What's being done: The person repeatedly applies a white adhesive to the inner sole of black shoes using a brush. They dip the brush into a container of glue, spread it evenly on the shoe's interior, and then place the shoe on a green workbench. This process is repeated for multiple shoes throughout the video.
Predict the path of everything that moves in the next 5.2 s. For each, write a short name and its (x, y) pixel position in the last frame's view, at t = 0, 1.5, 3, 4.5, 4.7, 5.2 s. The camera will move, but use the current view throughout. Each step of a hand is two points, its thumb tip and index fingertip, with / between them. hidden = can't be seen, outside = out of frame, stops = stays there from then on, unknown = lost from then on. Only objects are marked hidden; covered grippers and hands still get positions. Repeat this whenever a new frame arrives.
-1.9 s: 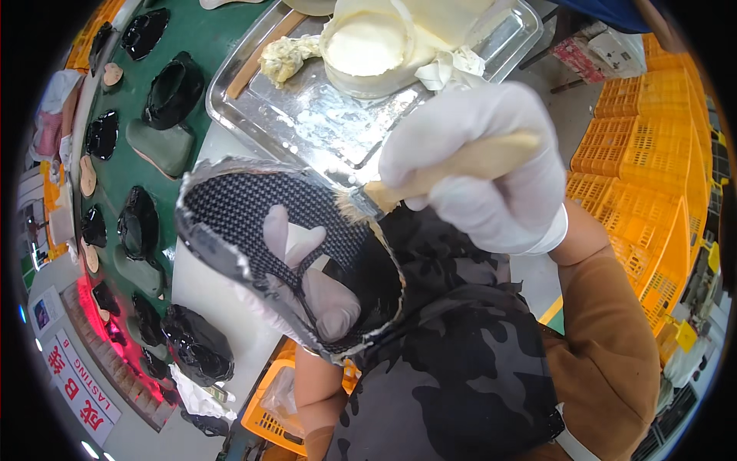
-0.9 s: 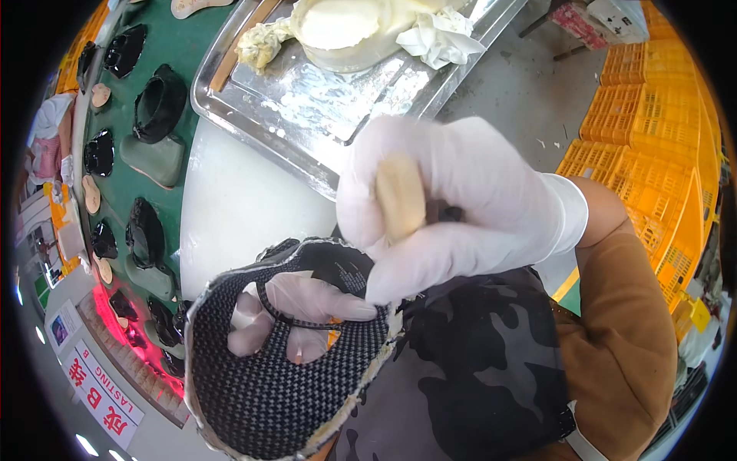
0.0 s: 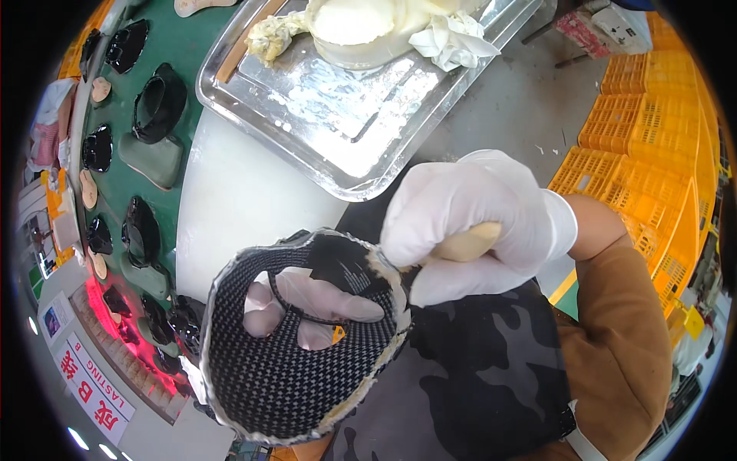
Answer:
wooden-handled glue brush: (451, 248) (293, 233) (361, 247) (451, 37) stops
glossy black shoe upper: (302, 337) (264, 289) (300, 295) (320, 249) (321, 258) (338, 243)
left hand: (291, 289)/(368, 314) (232, 353)/(225, 258) (225, 312)/(288, 266) (353, 294)/(368, 292) (359, 302)/(371, 300) (373, 308)/(378, 304)
right hand: (407, 297)/(402, 253) (240, 284)/(236, 236) (339, 270)/(300, 266) (480, 234)/(477, 238) (408, 291)/(401, 276) (383, 300)/(378, 274)

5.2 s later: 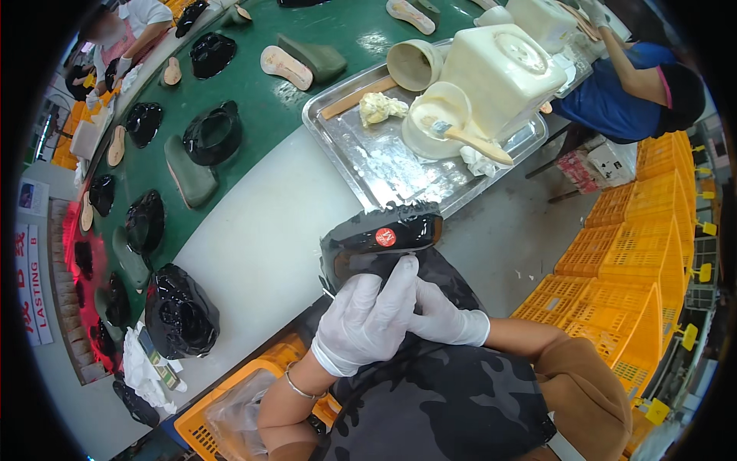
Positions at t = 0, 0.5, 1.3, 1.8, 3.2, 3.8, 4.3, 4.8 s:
glossy black shoe upper: (378, 244) (385, 248) (373, 232) (315, 188) (310, 16) outside outside (398, 8)
left hand: (392, 293)/(406, 274) (397, 298)/(413, 277) (394, 283)/(413, 259) (359, 229)/(337, 194) (263, 178)/(249, 171) (266, 188)/(250, 173) (265, 196)/(253, 182) (264, 198)/(253, 183)
right hand: (387, 313)/(388, 291) (384, 312)/(386, 294) (383, 307)/(390, 282) (386, 261)/(387, 247) outside/(349, 7) outside outside (430, 18)/(440, 20)

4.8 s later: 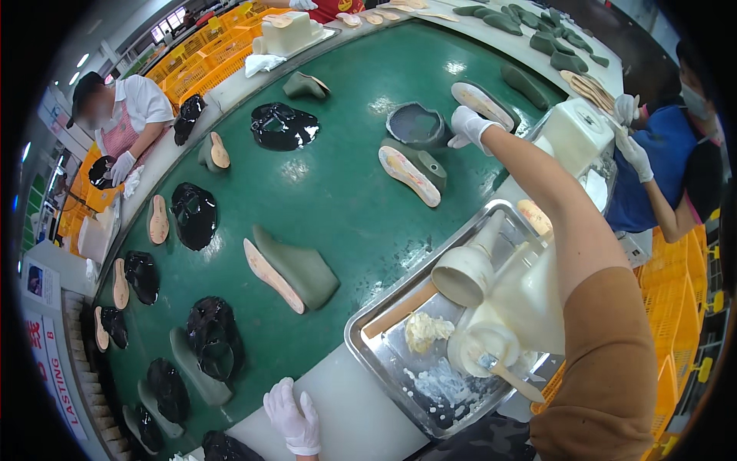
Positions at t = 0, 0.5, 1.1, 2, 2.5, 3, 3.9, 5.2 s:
wooden-handled glue brush: (510, 377) (510, 377) (510, 377) (510, 377) (510, 377) (510, 377) (502, 370) (503, 392)
glossy black shoe upper: (230, 448) (230, 448) (230, 448) (249, 444) (257, 393) (343, 401) (392, 438) (388, 443)
left hand: (303, 397)/(289, 383) (301, 384)/(287, 373) (321, 382)/(291, 366) (330, 381)/(298, 364) (329, 434)/(283, 425) outside/(335, 437) outside/(422, 440) (425, 459)/(429, 438)
right hand: (445, 134)/(456, 134) (454, 166)/(446, 159) outside outside outside (470, 433)/(460, 421) (508, 378)/(499, 368) (498, 408)/(498, 393)

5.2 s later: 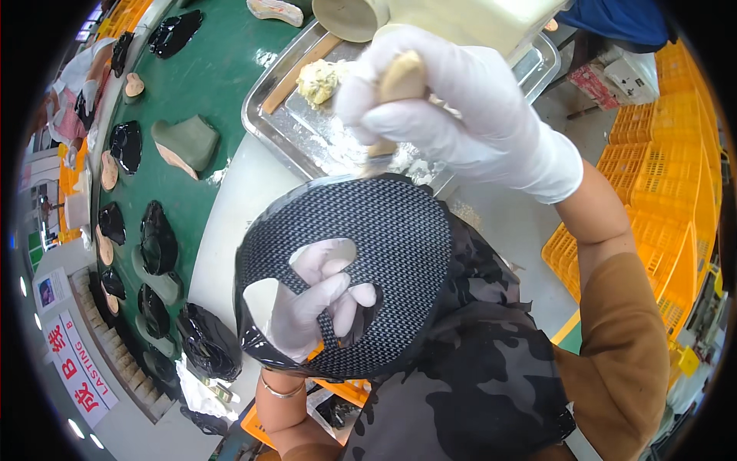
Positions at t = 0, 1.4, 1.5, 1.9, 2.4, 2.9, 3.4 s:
wooden-handled glue brush: (389, 104) (358, 77) (351, 75) (435, 107) (425, 91) (438, 116) (453, 158)
glossy black shoe upper: (343, 277) (335, 262) (338, 262) (321, 246) (298, 235) (278, 211) (283, 233)
left hand: (339, 279)/(352, 246) (326, 281)/(317, 243) (326, 282)/(318, 245) (322, 273)/(293, 235) (314, 259)/(252, 240) (284, 233)/(285, 194) (261, 185)/(227, 170)
right hand: (366, 121)/(356, 90) (378, 15)/(354, 11) (366, 17)/(342, 12) (469, 60)/(445, 56) (459, 34)/(441, 26) (446, 75)/(437, 50) (441, 142)/(432, 102)

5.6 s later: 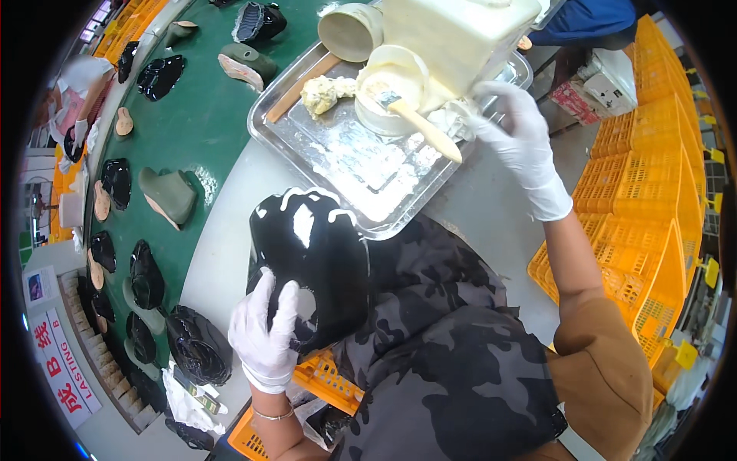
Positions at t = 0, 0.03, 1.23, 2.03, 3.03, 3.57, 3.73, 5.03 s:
glossy black shoe upper: (309, 267) (308, 270) (360, 282) (338, 319) (163, 171) (157, 182) (150, 203) (150, 203)
crumpled white rag: (457, 120) (457, 120) (379, 237) (517, 108) (496, 126) (480, 122) stops
left hand: (283, 311)/(289, 283) (281, 314)/(288, 285) (326, 324)/(345, 279) (307, 339)/(311, 314) (168, 183)/(170, 171) (182, 197)/(183, 187) (181, 214)/(178, 211) (324, 396)/(320, 379)
right hand: (471, 125)/(480, 92) (467, 124)/(476, 93) (417, 233)/(406, 223) (525, 108)/(534, 85) (521, 147)/(518, 138) (482, 182)/(476, 177) (480, 187)/(474, 181) (509, 163)/(507, 147)

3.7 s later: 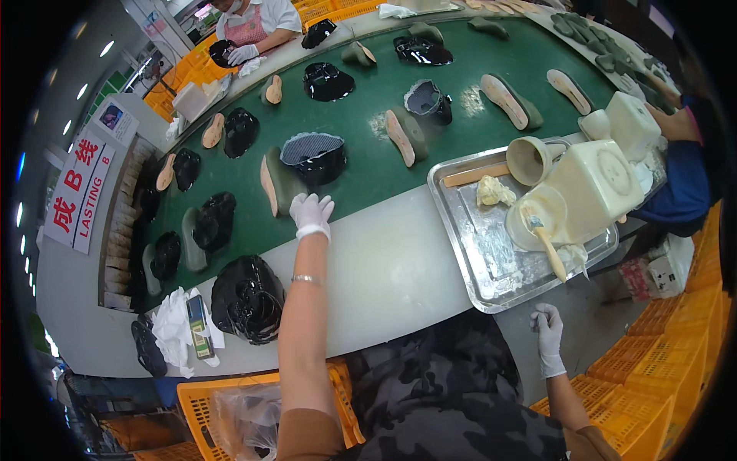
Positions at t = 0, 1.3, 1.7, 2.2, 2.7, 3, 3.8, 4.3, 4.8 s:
wooden-handled glue brush: (548, 247) (548, 247) (548, 247) (561, 240) (551, 225) (573, 229) (550, 257) (571, 243) (567, 264)
glossy black shoe upper: (246, 300) (246, 300) (246, 300) (256, 303) (257, 303) (383, 304) (459, 324) (446, 323) (421, 310)
left hand: (313, 194)/(307, 191) (410, 382)/(425, 364) (253, 316)/(240, 295) (246, 326)/(239, 306) (268, 329)/(258, 295) (376, 281)/(397, 272) (471, 305)/(490, 302) (455, 306)/(471, 296) (431, 300)/(440, 275)
right hand: (540, 314)/(537, 308) (573, 297)/(576, 285) (558, 271)/(577, 243) (567, 255)/(577, 247) (547, 231)/(544, 219) (590, 228)/(579, 216) (543, 259)/(542, 241) (567, 242)/(562, 228) (582, 263)/(568, 248)

